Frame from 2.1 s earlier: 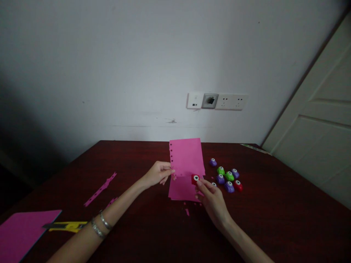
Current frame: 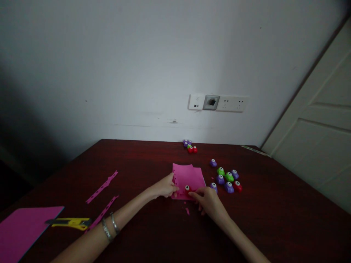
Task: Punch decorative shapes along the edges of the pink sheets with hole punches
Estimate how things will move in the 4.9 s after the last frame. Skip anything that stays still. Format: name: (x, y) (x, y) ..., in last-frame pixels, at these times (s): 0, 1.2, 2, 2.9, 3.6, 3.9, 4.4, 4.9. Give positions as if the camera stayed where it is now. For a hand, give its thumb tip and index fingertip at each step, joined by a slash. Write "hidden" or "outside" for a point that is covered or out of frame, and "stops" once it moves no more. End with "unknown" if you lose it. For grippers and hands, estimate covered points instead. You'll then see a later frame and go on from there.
left hand: (180, 190)/(180, 178) (180, 184)/(183, 175) (195, 184)/(188, 188) (195, 189)/(188, 191) (179, 174)/(175, 173) (177, 189)/(171, 184) stops
right hand: (188, 192)/(193, 202) (193, 194)/(191, 184) (188, 187)/(190, 193) (187, 187)/(187, 190) (188, 186)/(187, 185) (190, 189)/(191, 183) (188, 196)/(190, 192) (190, 198)/(192, 196)

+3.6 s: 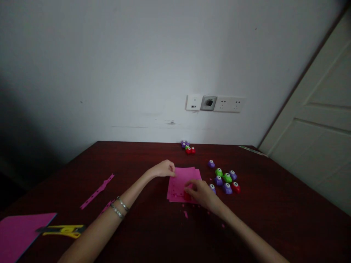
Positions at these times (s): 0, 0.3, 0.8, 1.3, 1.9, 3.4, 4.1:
pink sheet with punched edges: (184, 180) (184, 180) (184, 179) (184, 179) (185, 180) (185, 172) (187, 168)
red craft punch: (187, 194) (187, 193) (187, 193) (188, 195) (188, 195) (194, 186) (195, 183)
left hand: (177, 176)/(173, 175) (175, 191)/(169, 187) (175, 195)/(168, 188) (176, 194)/(168, 188) (179, 197)/(183, 179) (183, 172)/(182, 168) (183, 169)/(181, 160)
right hand: (186, 189)/(185, 188) (188, 191)/(189, 185) (186, 199)/(188, 194) (188, 200)/(190, 198) (189, 201)/(190, 198) (194, 190)/(192, 183) (196, 187)/(195, 181)

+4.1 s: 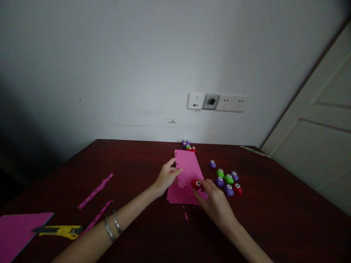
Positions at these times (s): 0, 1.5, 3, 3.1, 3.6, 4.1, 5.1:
pink sheet with punched edges: (188, 169) (188, 170) (182, 161) (181, 160) (183, 166) (184, 180) (183, 182)
red craft punch: (196, 184) (195, 185) (199, 183) (200, 182) (226, 189) (223, 197) (227, 199)
left hand: (184, 169)/(182, 160) (184, 169)/(181, 161) (183, 167)/(182, 165) (182, 165)/(181, 164) (182, 171)/(181, 169) (182, 181)/(182, 176) (182, 150)/(183, 149)
right hand: (197, 189)/(196, 182) (195, 190)/(194, 181) (200, 188)/(197, 179) (202, 187)/(199, 178) (224, 191)/(228, 192) (223, 200)/(228, 200) (225, 179)/(230, 191)

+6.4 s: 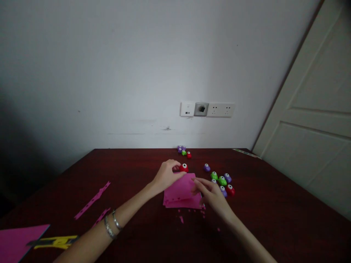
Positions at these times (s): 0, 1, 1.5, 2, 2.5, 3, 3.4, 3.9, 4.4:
pink sheet with punched edges: (180, 188) (180, 188) (180, 188) (177, 186) (177, 184) (175, 173) (171, 162) stops
red craft punch: (184, 168) (187, 186) (194, 179) (188, 185) stops
left hand: (185, 173)/(183, 169) (189, 193)/(185, 188) (168, 176)/(166, 171) (169, 188)/(166, 173) (168, 176)/(169, 171) (168, 169)/(170, 169) (163, 160)/(166, 157) stops
right hand: (196, 182)/(190, 181) (189, 185)/(184, 188) (194, 182)/(196, 180) (189, 187)/(190, 188) (189, 186)/(190, 189) (192, 184)/(192, 184) (187, 190)/(189, 188) (189, 187)/(190, 186) (190, 186)/(190, 185)

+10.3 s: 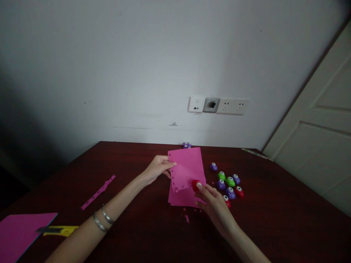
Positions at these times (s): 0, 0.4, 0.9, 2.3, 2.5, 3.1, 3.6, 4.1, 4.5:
pink sheet with punched edges: (187, 169) (185, 173) (185, 184) (183, 185) (184, 181) stops
red craft punch: (196, 186) (196, 188) (191, 194) (193, 196) stops
left hand: (177, 164)/(179, 164) (178, 169)/(178, 171) (180, 178)/(179, 180) (182, 192)/(183, 177) (182, 183)/(182, 170) (201, 194)/(192, 197) (200, 193)/(194, 196) (198, 192)/(193, 194) (199, 193)/(189, 192)
right hand: (199, 185)/(196, 186) (198, 184)/(203, 186) (191, 196)/(200, 194) (194, 201)/(191, 194) (195, 196)/(194, 185) (191, 192)/(191, 195) (192, 195)/(192, 197) (193, 194)/(192, 194) (190, 192)/(191, 196)

